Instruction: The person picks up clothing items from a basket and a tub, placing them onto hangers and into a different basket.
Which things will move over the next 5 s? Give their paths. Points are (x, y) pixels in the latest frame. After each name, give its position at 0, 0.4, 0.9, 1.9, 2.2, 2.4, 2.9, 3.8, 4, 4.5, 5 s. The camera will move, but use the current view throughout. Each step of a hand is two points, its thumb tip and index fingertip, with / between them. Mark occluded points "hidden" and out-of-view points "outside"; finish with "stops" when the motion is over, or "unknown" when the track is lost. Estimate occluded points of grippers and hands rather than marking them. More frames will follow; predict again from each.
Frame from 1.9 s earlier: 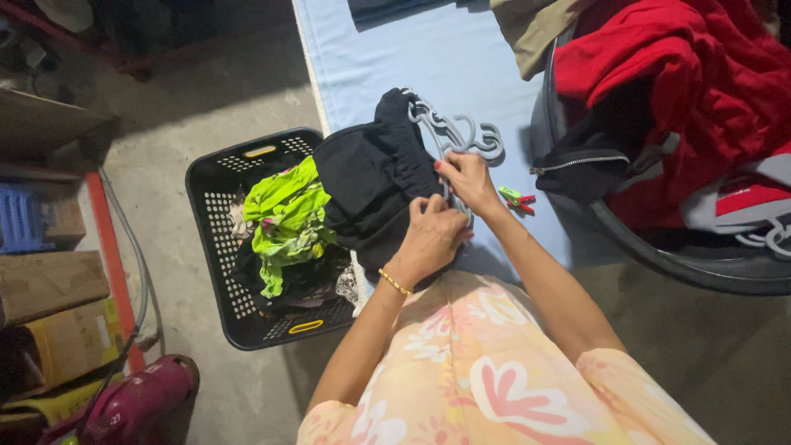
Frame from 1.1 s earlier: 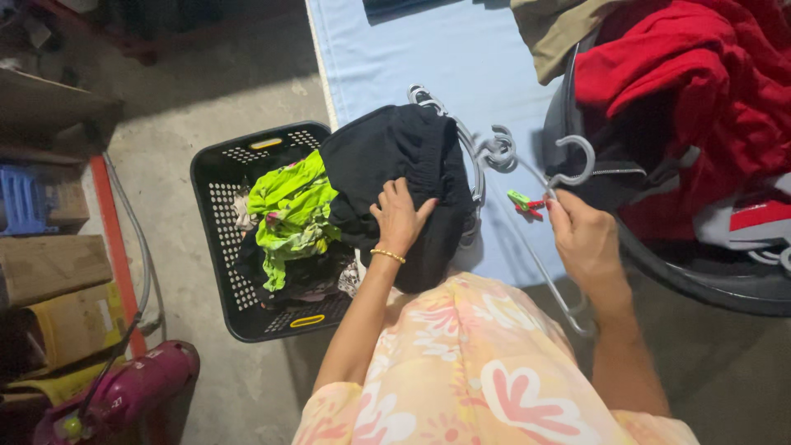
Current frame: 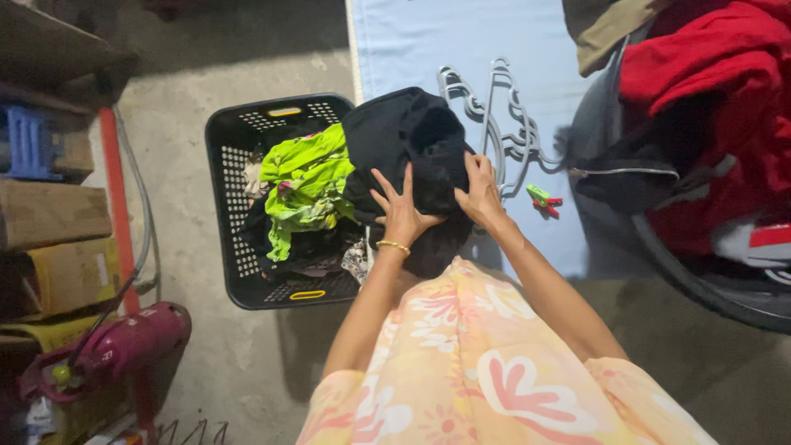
black shorts: (410, 167) (403, 186) (287, 225) (352, 205) stops
red polo shirt with grey collar: (723, 117) (723, 117) (723, 117) (739, 135) (771, 137) (767, 110) (701, 104) (620, 115) (609, 108) (340, 136) (396, 165)
grey plastic hanger: hidden hidden hidden hidden hidden hidden hidden outside outside (576, 146) (517, 144)
left hand: (443, 222)/(409, 166) (389, 208)/(357, 183) (278, 255)/(237, 245) (749, 141)/(744, 138) outside (774, 39)/(789, 40) (686, 127)/(705, 70) (571, 107)/(555, 86) (574, 159)/(563, 138) (336, 254)/(321, 175) (473, 205)/(471, 180)
right hand: (456, 195)/(467, 156) (427, 240)/(427, 181) (333, 222)/(325, 200) (685, 204)/(726, 192) (718, 196)/outside (770, 173)/outside (711, 211)/(740, 148) (734, 159)/(769, 166) (651, 151)/(671, 142) (421, 171)/(426, 134) (474, 166)/(484, 174)

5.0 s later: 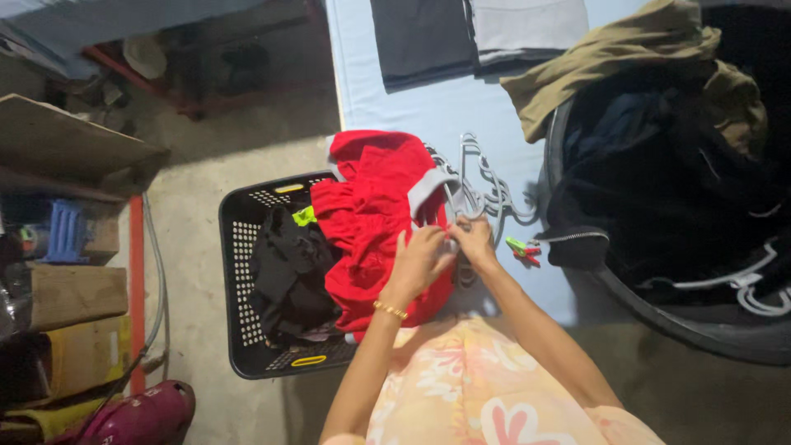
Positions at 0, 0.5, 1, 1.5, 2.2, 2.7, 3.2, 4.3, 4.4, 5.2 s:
red polo shirt with grey collar: (381, 229) (377, 240) (387, 229) (388, 224) (383, 224) (380, 213) (393, 220) (395, 218) (391, 211) (374, 223)
grey plastic hanger: (455, 208) (442, 217) (470, 224) (460, 202) (460, 202) (461, 217) (462, 226) (467, 217) (473, 228) (471, 206)
left hand: (447, 260)/(443, 238) (442, 281)/(442, 282) (442, 233)/(422, 226) (426, 232)/(426, 229) (438, 213)/(434, 212) (408, 198)/(406, 202) (414, 260)/(414, 259) (411, 255)/(408, 251) (411, 243)/(397, 219) (353, 272)/(316, 256)
right hand: (449, 225)/(460, 231) (427, 225)/(429, 234) (468, 231)/(476, 232) (428, 225)/(435, 235) (452, 208)/(449, 209) (451, 195)/(445, 197) (445, 257)/(453, 256) (469, 190)/(469, 177) (479, 204)/(478, 194) (483, 225)/(499, 208)

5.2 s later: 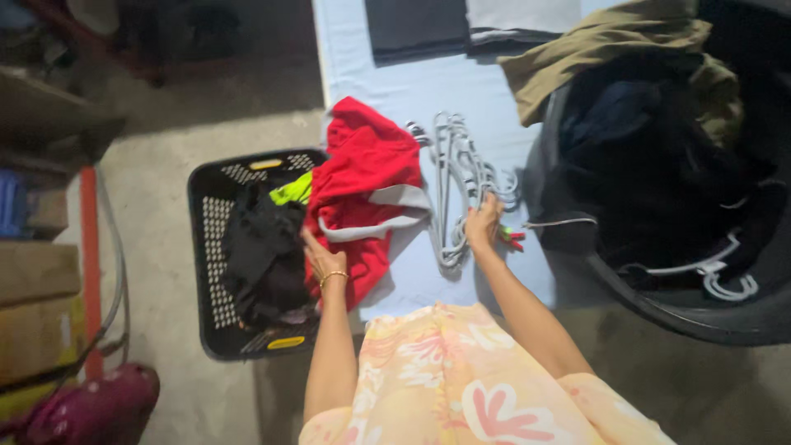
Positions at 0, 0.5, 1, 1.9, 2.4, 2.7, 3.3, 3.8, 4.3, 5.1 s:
red polo shirt with grey collar: (362, 198) (367, 179) (328, 197) (313, 220) stops
stack of grey plastic hangers: (455, 192) (453, 197) (454, 196) (430, 185) (438, 187) (443, 182) (461, 204) stops
black garment with zipper: (643, 195) (643, 195) (643, 195) (643, 195) (643, 195) (643, 195) (649, 214) (659, 203) (609, 187) (638, 113)
grey plastic hanger: hidden hidden hidden hidden hidden hidden hidden hidden (678, 181) (523, 174)
left hand: (338, 247)/(300, 229) (383, 237)/(373, 198) (283, 238)/(276, 236) (476, 208)/(460, 178) (484, 204)/(484, 181) (472, 204)/(479, 170) (651, 185)/(702, 155) (653, 187)/(657, 164) (607, 107)/(604, 70) (536, 150)/(537, 142)
right hand: (474, 205)/(491, 188) (471, 204)/(478, 192) (465, 212)/(480, 203) (452, 224)/(455, 210) (450, 211)/(472, 193) (453, 228)/(466, 213) (667, 207)/(684, 188) (682, 224)/(707, 218) (669, 213)/(690, 199) (551, 213)/(615, 158)

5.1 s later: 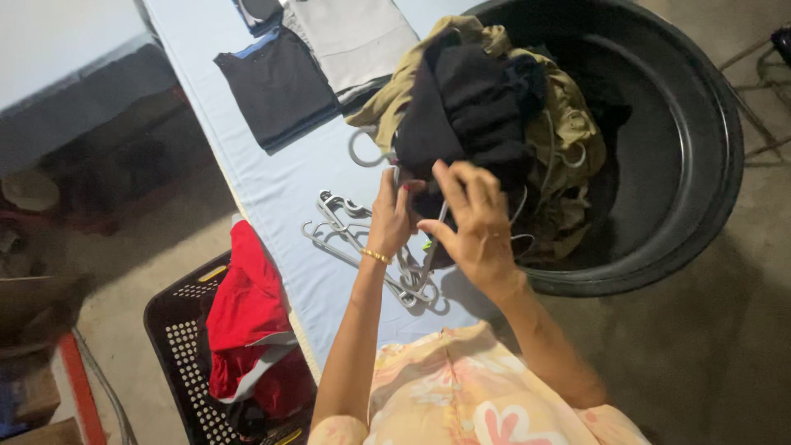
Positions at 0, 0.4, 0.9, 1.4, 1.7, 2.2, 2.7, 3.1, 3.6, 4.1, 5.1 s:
stack of grey plastic hangers: (368, 250) (368, 250) (368, 250) (368, 250) (368, 250) (368, 250) (368, 250) (368, 250) (377, 238) (361, 234) (361, 234)
black garment with zipper: (467, 124) (454, 152) (431, 176) (417, 175) (432, 178) (436, 179) (441, 170) (441, 170) (441, 170) (487, 145) (333, 129)
grey plastic hanger: (408, 204) (382, 231) (353, 236) (346, 224) (363, 251) (331, 240) (316, 249) (352, 247) (365, 236) hidden hidden
navy shirt with white print: (525, 87) (525, 87) (525, 87) (525, 87) (525, 87) (525, 87) (525, 87) (525, 87) (525, 87) (439, 107) (264, 242)
left hand: (407, 181)/(408, 174) (376, 219)/(373, 195) (347, 244)/(349, 228) (351, 237)/(349, 222) (359, 242)/(361, 244) (357, 245)/(358, 243) (325, 236)/(323, 235) (365, 240)/(335, 237) (383, 212)/(359, 203) (446, 222)/(432, 182) (253, 261)/(252, 246)
right hand: (424, 231)/(442, 171) (431, 206)/(417, 187) (383, 167)/(389, 150) (375, 200)/(375, 191) (360, 222)/(354, 214) (373, 198)/(375, 196) (369, 274)/(363, 244) (402, 267)/(387, 254) (453, 205)/(466, 194) (454, 207)/(432, 176) (356, 228)/(371, 193)

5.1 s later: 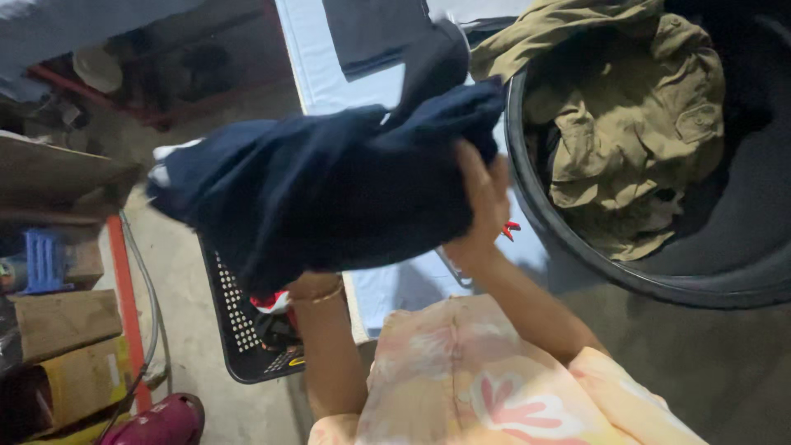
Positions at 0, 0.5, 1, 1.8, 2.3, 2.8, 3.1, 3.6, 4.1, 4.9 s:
stack of grey plastic hangers: (432, 197) (432, 197) (432, 197) (432, 197) (432, 197) (432, 197) (432, 197) (432, 197) (432, 197) (443, 180)
black garment with zipper: (433, 74) (297, 234) (295, 212) (300, 217) (300, 217) (300, 217) (300, 217) (332, 266) (328, 273) (331, 280)
navy shirt with white print: (334, 185) (349, 234) (349, 211) (360, 200) (356, 196) (360, 202) (360, 205) (279, 241) (281, 261) (281, 261)
grey plastic hanger: hidden hidden (381, 147) (427, 189) (434, 179) (449, 181) (443, 197) (436, 200) (439, 222) (444, 185)
left hand: (311, 200)/(311, 183) (323, 248)/(329, 242) (329, 238)/(338, 237) (427, 223)/(424, 221) (394, 246)/(390, 239) (392, 238)/(365, 203) (370, 236)/(356, 200) (284, 275)/(257, 250) (382, 243)/(381, 232) (451, 228)/(435, 210)
right hand: (433, 192)/(464, 159) (402, 246)/(399, 232) (394, 197)/(390, 184) (418, 195)/(419, 199) (447, 160)/(438, 166) (486, 202)/(476, 204) (448, 225)/(472, 210) (466, 209)/(469, 200) (470, 216)/(472, 216) (460, 209)/(479, 203)

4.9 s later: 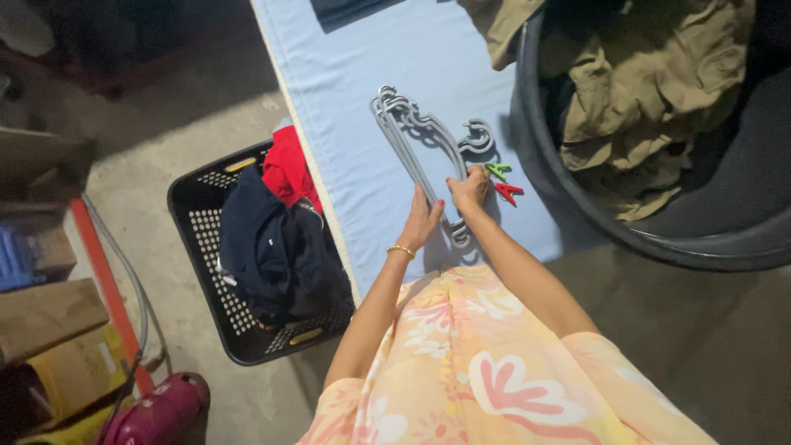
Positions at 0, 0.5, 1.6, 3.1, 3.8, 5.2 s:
stack of grey plastic hangers: (430, 155) (441, 156) (486, 128) (453, 177) (449, 258) (449, 258)
khaki pants: (507, 25) (507, 25) (507, 25) outside (530, 72) (470, 91)
grey plastic hanger: hidden hidden hidden hidden (526, 97) (420, 138)
left hand: (441, 201)/(423, 182) (428, 197)/(409, 178) (482, 175)/(460, 147) (464, 141)/(468, 129) (434, 127)/(425, 100) (410, 140)/(413, 143)
right hand: (448, 179)/(468, 172) (442, 181)/(462, 156) (451, 182)/(460, 161) (630, 92)/(662, 99) (460, 159)/(455, 146) (545, 111)/(550, 94)

